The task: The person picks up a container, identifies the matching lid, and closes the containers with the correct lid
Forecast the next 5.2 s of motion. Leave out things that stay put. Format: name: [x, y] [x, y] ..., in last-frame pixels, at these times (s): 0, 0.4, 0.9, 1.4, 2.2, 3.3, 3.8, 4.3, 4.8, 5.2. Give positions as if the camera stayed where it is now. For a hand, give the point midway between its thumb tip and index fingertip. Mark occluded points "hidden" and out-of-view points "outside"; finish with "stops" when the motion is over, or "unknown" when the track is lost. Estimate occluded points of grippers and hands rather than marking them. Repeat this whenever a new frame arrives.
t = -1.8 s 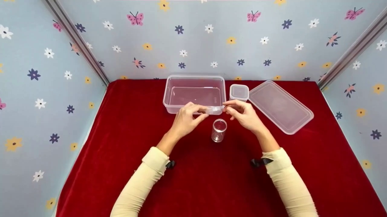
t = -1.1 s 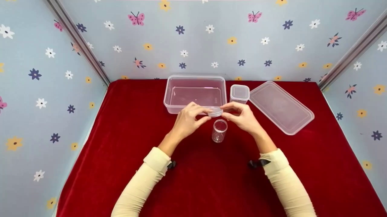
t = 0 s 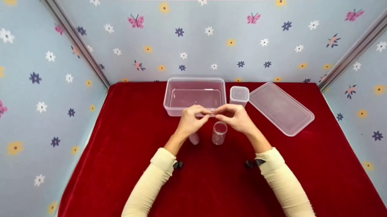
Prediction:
small round translucent lid: [194, 138] [194, 138] [194, 138] [194, 138] [171, 151] [175, 143] [180, 130] [189, 122] [197, 116] [207, 115]
left hand: [206, 112] [198, 111] [182, 122] [175, 132] [171, 146] [173, 140] [179, 128] [186, 117] [193, 112] [203, 111]
right hand: [212, 111] [216, 110] [223, 108] [225, 109] [228, 110] [228, 109] [229, 110] [228, 111] [225, 112] [222, 114]

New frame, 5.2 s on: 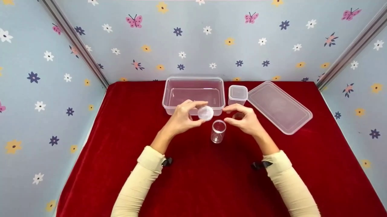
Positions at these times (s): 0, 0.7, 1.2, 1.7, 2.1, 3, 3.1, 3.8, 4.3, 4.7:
small round translucent lid: [206, 113] [214, 115] [216, 116] [218, 115] [218, 118] [219, 125] stops
left hand: [201, 110] [210, 111] [212, 113] [209, 113] [210, 115] [211, 122] [211, 122] [210, 123] [201, 124] [197, 125]
right hand: [220, 112] [217, 114] [217, 116] [219, 115] [219, 117] [219, 124] [219, 124] [220, 125] [220, 122] [214, 122]

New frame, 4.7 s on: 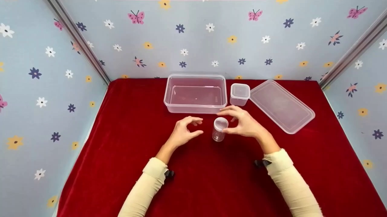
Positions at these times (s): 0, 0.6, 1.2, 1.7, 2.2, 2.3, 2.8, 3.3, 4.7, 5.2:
small round translucent lid: [221, 124] [221, 125] [223, 122] [227, 117] [228, 115] [228, 115] [225, 117] [223, 117] [218, 118] [221, 121]
clear cylindrical jar: [220, 131] [219, 132] [220, 129] [221, 125] [217, 122] [217, 122] [212, 124] [210, 124] stops
left hand: [198, 123] [194, 124] [192, 125] [189, 123] [190, 121] [192, 120] [201, 121] [204, 123] [200, 124] [202, 125]
right hand: [215, 121] [211, 125] [213, 122] [216, 117] [218, 113] [217, 113] [214, 115] [213, 115] [217, 115] [214, 121]

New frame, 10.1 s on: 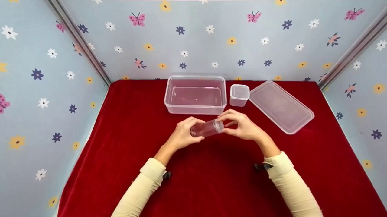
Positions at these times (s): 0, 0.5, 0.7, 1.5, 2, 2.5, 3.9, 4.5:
small round translucent lid: [219, 126] [219, 127] [218, 126] [220, 128] [218, 128] [219, 127] [222, 123] [233, 117]
clear cylindrical jar: [206, 129] [206, 130] [205, 129] [207, 131] [206, 131] [206, 130] [209, 126] [221, 120]
left hand: [200, 128] [199, 129] [198, 128] [200, 129] [199, 129] [199, 129] [201, 126] [188, 123]
right hand: [215, 124] [215, 120] [215, 121] [214, 121] [214, 127] [213, 123] [215, 121] [226, 114]

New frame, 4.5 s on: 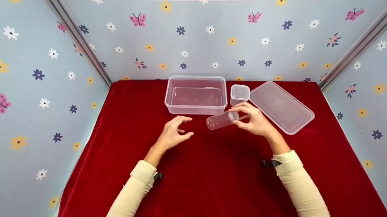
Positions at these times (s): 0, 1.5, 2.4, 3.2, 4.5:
small round translucent lid: [233, 117] [249, 103] [246, 103] [243, 100] [242, 99]
clear cylindrical jar: [221, 121] [243, 108] [242, 110] stops
left hand: [188, 124] [176, 117] [164, 104] [165, 102] [164, 93]
right hand: [226, 115] [241, 101] [238, 102] [240, 99] [224, 87]

